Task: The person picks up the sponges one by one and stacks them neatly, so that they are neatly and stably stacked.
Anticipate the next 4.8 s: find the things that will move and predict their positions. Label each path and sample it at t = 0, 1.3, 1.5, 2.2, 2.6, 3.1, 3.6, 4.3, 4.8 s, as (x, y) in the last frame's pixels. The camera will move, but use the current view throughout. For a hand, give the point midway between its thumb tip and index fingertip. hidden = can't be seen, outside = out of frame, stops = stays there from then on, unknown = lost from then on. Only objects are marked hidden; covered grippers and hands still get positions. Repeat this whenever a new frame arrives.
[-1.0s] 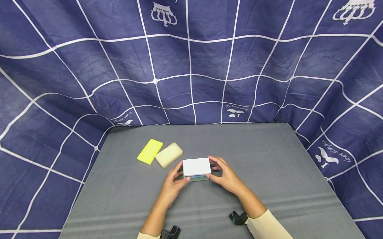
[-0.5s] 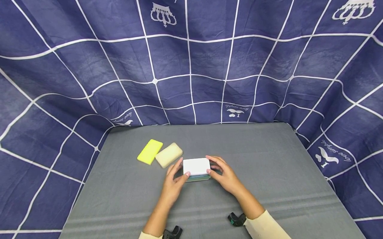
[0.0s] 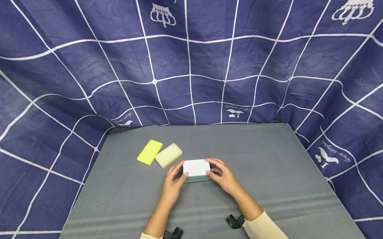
left hand: (184, 169) (180, 167) (173, 165) (159, 163) stops

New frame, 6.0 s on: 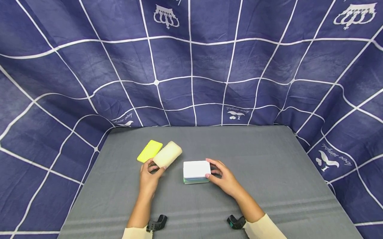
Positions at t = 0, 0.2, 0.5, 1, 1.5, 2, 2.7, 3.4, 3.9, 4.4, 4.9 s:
cream sponge: (168, 155) (169, 154) (172, 153) (179, 156) (189, 160) (196, 164) stops
left hand: (155, 165) (156, 163) (158, 162) (165, 163) (174, 165) (181, 168) (183, 168) (183, 166) (185, 167) (185, 167) (176, 163)

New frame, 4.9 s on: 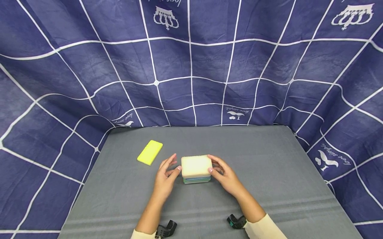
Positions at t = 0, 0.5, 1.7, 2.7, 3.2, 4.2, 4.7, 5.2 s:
bright yellow sponge: (150, 153) (150, 153) (150, 153) (150, 152) (150, 152) (151, 154) (155, 151) (161, 149)
left hand: (175, 162) (164, 160) (145, 160) (138, 162) (139, 162) (140, 164) (141, 160) (147, 158)

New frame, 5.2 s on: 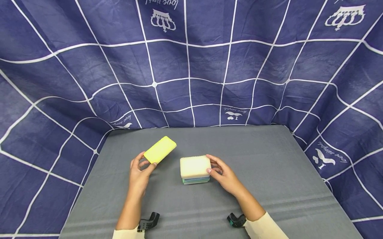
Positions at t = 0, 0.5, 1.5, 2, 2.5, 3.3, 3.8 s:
bright yellow sponge: (160, 150) (168, 150) (192, 161) (195, 163) stops
left hand: (146, 159) (153, 158) (176, 165) (180, 166) stops

